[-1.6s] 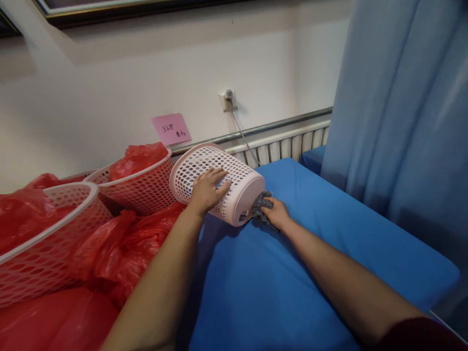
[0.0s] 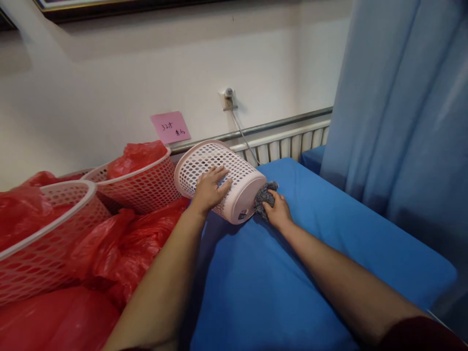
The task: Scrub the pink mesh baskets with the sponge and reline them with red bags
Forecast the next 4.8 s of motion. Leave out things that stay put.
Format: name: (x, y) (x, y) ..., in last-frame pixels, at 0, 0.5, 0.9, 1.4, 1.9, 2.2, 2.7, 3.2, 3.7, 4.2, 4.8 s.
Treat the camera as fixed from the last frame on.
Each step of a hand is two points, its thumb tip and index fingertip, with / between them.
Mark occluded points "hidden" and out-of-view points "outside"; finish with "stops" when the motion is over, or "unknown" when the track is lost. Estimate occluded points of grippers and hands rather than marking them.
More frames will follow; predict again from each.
empty pink mesh basket: (221, 180) (218, 179) (220, 180) (226, 180) (237, 154) (235, 175) (239, 184) (242, 183) (233, 189) (236, 187) (232, 192)
gray scrubbing sponge: (265, 198) (254, 197) (270, 203) (279, 190) (305, 181) (267, 199) (246, 222) (238, 231) (233, 238) (241, 232) (245, 228)
left hand: (230, 181)/(229, 171) (230, 181)/(230, 172) (226, 178)/(226, 170) (200, 155)/(197, 156) (242, 185)/(248, 187) (240, 216)/(243, 219) (223, 230)/(211, 226) (224, 220)/(222, 223) (208, 225)/(207, 228) (226, 228)/(223, 228) (211, 226)/(210, 234)
right hand: (263, 203)/(264, 192) (256, 207)/(252, 191) (271, 208)/(268, 199) (279, 191)/(280, 182) (307, 177)/(311, 171) (268, 208)/(262, 193) (250, 230)/(242, 212) (244, 242)/(233, 223) (242, 246)/(231, 227) (250, 242)/(237, 226) (258, 235)/(245, 224)

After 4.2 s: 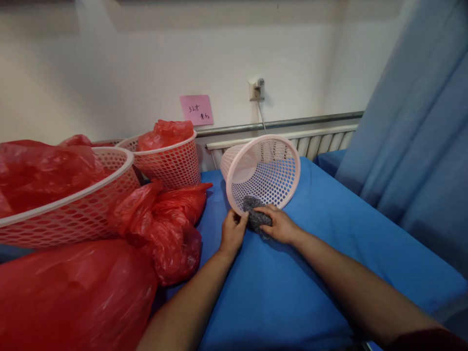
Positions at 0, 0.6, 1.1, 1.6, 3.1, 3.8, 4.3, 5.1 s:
gray scrubbing sponge: (257, 216) (260, 214) (267, 209) (270, 206) (257, 214) (274, 200) (273, 204) (260, 215)
left hand: (246, 210)/(242, 210) (234, 205)/(231, 212) (231, 203)/(227, 213) (247, 212)/(247, 210) (250, 216)/(250, 217) (234, 204)/(232, 217) (233, 203)/(231, 215) (243, 211)/(239, 209)
right hand: (264, 227)/(254, 211) (272, 222)/(260, 210) (275, 219)/(264, 208) (280, 214)/(270, 204) (266, 225)/(257, 208) (280, 214)/(269, 204) (282, 215)/(272, 204) (271, 225)/(258, 213)

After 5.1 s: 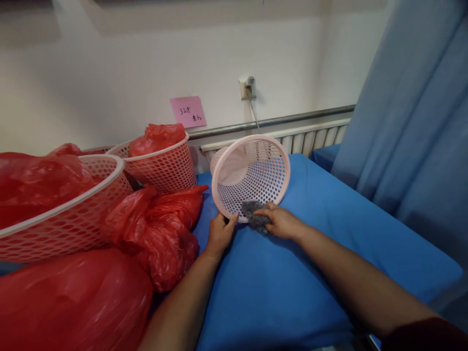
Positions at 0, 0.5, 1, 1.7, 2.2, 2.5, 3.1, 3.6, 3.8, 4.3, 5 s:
gray scrubbing sponge: (256, 215) (255, 220) (256, 221) (270, 204) (266, 205) (270, 202) (264, 210) (273, 200) (257, 218) (262, 211) (260, 215)
left hand: (238, 212)/(235, 210) (251, 223)/(250, 222) (252, 221)/(247, 227) (237, 212)/(235, 221) (245, 215)/(245, 221) (233, 208)/(235, 216) (249, 216)/(246, 217) (233, 208)/(232, 216) (250, 217)/(247, 219) (248, 215)/(245, 217) (243, 213)/(241, 215)
right hand: (268, 225)/(254, 213) (266, 228)/(250, 216) (265, 230)/(251, 217) (280, 214)/(268, 204) (282, 218)/(265, 205) (281, 214)/(267, 203) (277, 221)/(261, 212) (286, 210)/(273, 201) (271, 229)/(252, 219) (275, 223)/(259, 212) (276, 224)/(257, 215)

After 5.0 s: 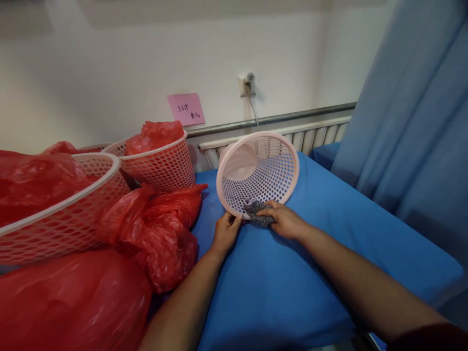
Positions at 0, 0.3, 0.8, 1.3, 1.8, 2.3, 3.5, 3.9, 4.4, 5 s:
empty pink mesh basket: (256, 174) (248, 175) (249, 175) (245, 172) (249, 176) (243, 179) hidden (255, 177) (254, 176) (249, 172)
gray scrubbing sponge: (260, 214) (290, 173) (282, 184) (234, 182) (262, 191) (235, 138) (232, 213) (284, 199) (258, 228) (300, 187)
left hand: (243, 213)/(241, 214) (223, 205)/(223, 215) (227, 207)/(229, 215) (232, 208)/(235, 213) (229, 208)/(230, 216) (231, 211)/(231, 218) unknown
right hand: (276, 223)/(257, 214) (300, 187)/(288, 177) (291, 196)/(281, 186) (241, 194)/(230, 180) (269, 212)/(255, 200) (252, 159)/(239, 144) (254, 224)/(234, 220) (296, 207)/(285, 205) (273, 240)/(254, 230) (301, 196)/(306, 181)

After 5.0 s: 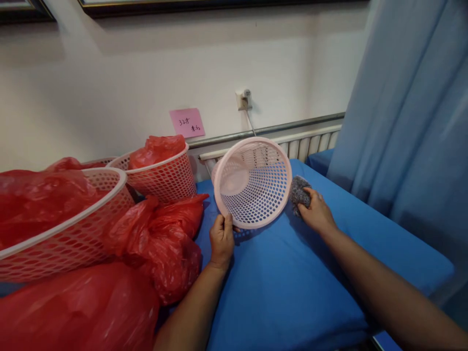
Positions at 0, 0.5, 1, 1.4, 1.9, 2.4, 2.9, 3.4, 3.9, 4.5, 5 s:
gray scrubbing sponge: (299, 194) (284, 227) (283, 229) (293, 243) (293, 243) (293, 243) (293, 243) (293, 243) hidden hidden hidden
red plastic bag: (157, 248) (157, 248) (157, 248) (157, 248) (165, 245) (190, 237) (236, 241) (272, 240) (314, 239) (278, 256) (294, 279)
left hand: (231, 213)/(233, 225) (211, 187)/(221, 199) (228, 170)/(232, 180) (222, 319)/(226, 305) (200, 316)/(204, 304) (174, 257)/(185, 252) (200, 251)/(211, 248) unknown
right hand: (300, 203)/(304, 188) (289, 234)/(283, 213) (287, 234)/(283, 219) (230, 275)/(219, 260) (217, 228)/(213, 226) (231, 216)/(224, 217) (278, 220)/(266, 224) unknown

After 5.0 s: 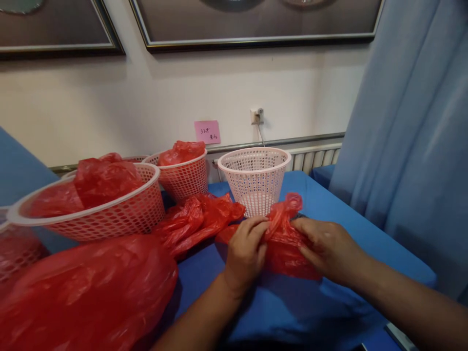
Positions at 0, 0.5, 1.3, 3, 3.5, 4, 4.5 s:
red plastic bag: (282, 244) (272, 229) (294, 226) (310, 244) (301, 241) (293, 243) (290, 242)
left hand: (271, 238)/(274, 226) (199, 215)/(199, 221) (250, 231)/(250, 238) (262, 228)/(275, 244) (222, 231)/(216, 231) (264, 262)/(256, 250) (211, 238)/(216, 239)
right hand: (304, 239)/(293, 238) (327, 214)/(321, 219) (276, 266)/(265, 244) (371, 270)/(360, 262) (367, 260)/(358, 258) (330, 302)/(313, 284) (320, 256)/(318, 238)

